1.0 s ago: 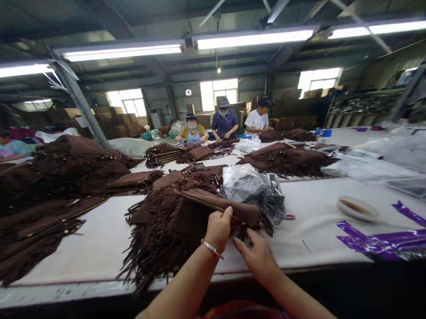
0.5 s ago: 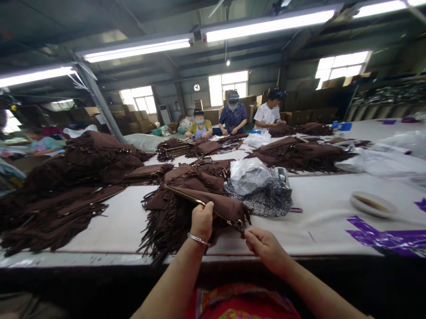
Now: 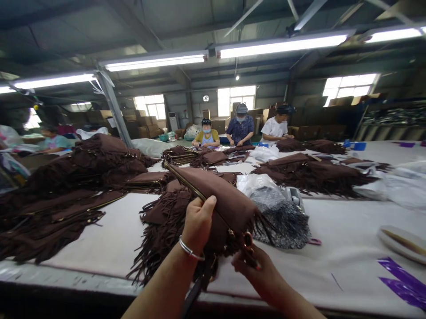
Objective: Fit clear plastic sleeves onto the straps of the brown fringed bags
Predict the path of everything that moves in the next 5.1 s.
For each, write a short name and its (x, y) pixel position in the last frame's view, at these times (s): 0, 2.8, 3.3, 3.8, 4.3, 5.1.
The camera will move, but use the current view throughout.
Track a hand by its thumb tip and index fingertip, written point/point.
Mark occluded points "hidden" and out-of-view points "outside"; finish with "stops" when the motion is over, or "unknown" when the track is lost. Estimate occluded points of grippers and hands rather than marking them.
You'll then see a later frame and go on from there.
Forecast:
brown fringed bag with wrist strap: (220, 206) (202, 195) stops
long clear plastic sleeve: hidden hidden hidden hidden (269, 276) (248, 285)
left hand: (213, 198)/(215, 201) (226, 244)/(227, 250) (226, 244)/(227, 250) (227, 245)/(228, 250) (229, 244)/(230, 249) (231, 254)/(226, 266)
right hand: (236, 261)/(234, 258) (266, 216)/(264, 219) (262, 209)/(256, 207) unknown

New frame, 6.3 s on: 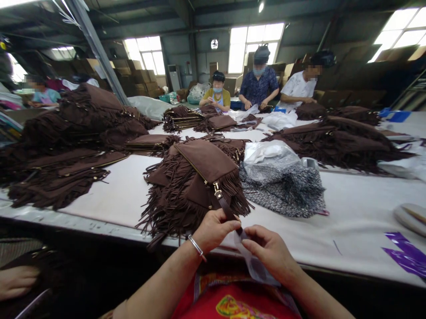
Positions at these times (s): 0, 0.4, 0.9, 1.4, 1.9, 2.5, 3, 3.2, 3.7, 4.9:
brown fringed bag with wrist strap: (207, 163) (206, 164) (211, 170) (208, 175) (207, 176) (207, 171) (210, 174) (210, 174) (210, 173) hidden
long clear plastic sleeve: (256, 264) (269, 271) (264, 263) (246, 247) (234, 248) (216, 247) (207, 249) (212, 250) (216, 227) hidden
left hand: (241, 225)/(241, 224) (218, 190)/(228, 200) (233, 201)/(235, 206) (224, 211)/(226, 210) (225, 220)/(230, 224) (221, 220)/(222, 228) (216, 225)/(218, 237) (219, 229)/(222, 239) (216, 228)/(220, 239) unknown
right hand: (244, 240)/(240, 237) (251, 241)/(258, 252) (249, 228)/(249, 237) (227, 207)/(225, 214) (217, 204)/(219, 211) (214, 201)/(221, 206) (231, 215)/(225, 207) (222, 225)/(220, 228) (227, 211)/(224, 213) (317, 190)/(314, 196)

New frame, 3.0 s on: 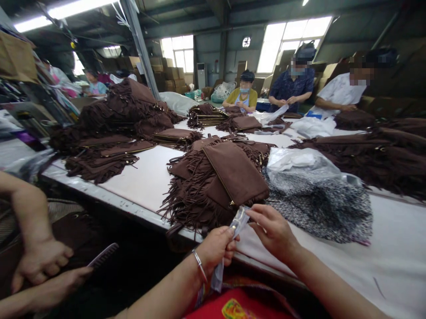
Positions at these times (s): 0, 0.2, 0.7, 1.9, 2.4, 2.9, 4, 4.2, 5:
long clear plastic sleeve: (224, 248) (229, 251) (234, 229) hidden (236, 220) (240, 222) (239, 229) (234, 253) (238, 250)
right hand: (253, 219)/(247, 211) (243, 228)/(239, 230) (249, 215)/(246, 216) (361, 212)/(354, 218) (345, 234)/(338, 230) (236, 228)/(240, 240) (242, 233)/(244, 237) (242, 232)/(245, 240) (252, 227)/(245, 232)

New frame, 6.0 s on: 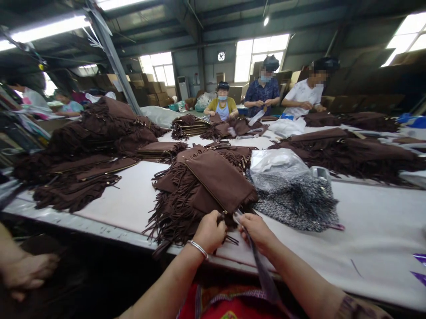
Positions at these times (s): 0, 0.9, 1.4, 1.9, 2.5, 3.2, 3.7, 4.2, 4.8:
long clear plastic sleeve: (258, 261) (254, 244) (239, 285) stops
small clear plastic sleeve: hidden hidden hidden (277, 166) (240, 229) (242, 231) (237, 226) (239, 230) (241, 235)
small clear plastic sleeve: hidden hidden hidden hidden (241, 231) (246, 229) (268, 185) hidden hidden
left hand: (228, 222)/(226, 224) (235, 221)/(235, 225) unknown
right hand: (236, 214)/(240, 225) (232, 235)/(231, 243) unknown

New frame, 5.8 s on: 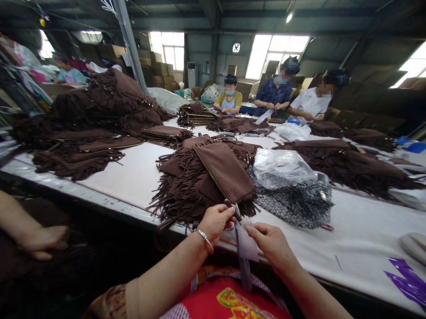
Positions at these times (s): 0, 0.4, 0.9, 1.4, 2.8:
small clear plastic sleeve: (246, 242) (233, 227) (224, 221) (224, 216) (223, 212)
left hand: (238, 208)/(236, 212) (231, 216)/(232, 219) (219, 215)/(222, 221) (226, 204)/(226, 213) (226, 213)/(222, 213)
right hand: (246, 227)/(245, 237) (233, 213)/(235, 226) (228, 214)/(231, 224) (230, 213)/(229, 218) (225, 207)/(226, 210)

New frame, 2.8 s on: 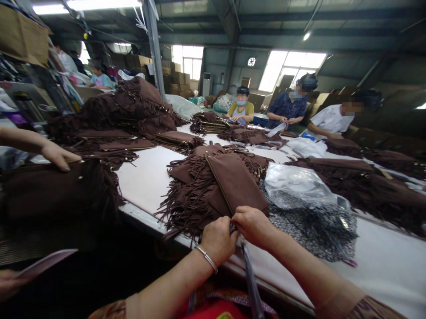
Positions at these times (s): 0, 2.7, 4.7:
brown fringed bag with wrist strap: (236, 184) (232, 189) (233, 193)
small clear plastic sleeve: (234, 229) (236, 229) (238, 237)
left hand: (236, 230)/(231, 229) (236, 229)/(238, 235) (243, 237)/(241, 250)

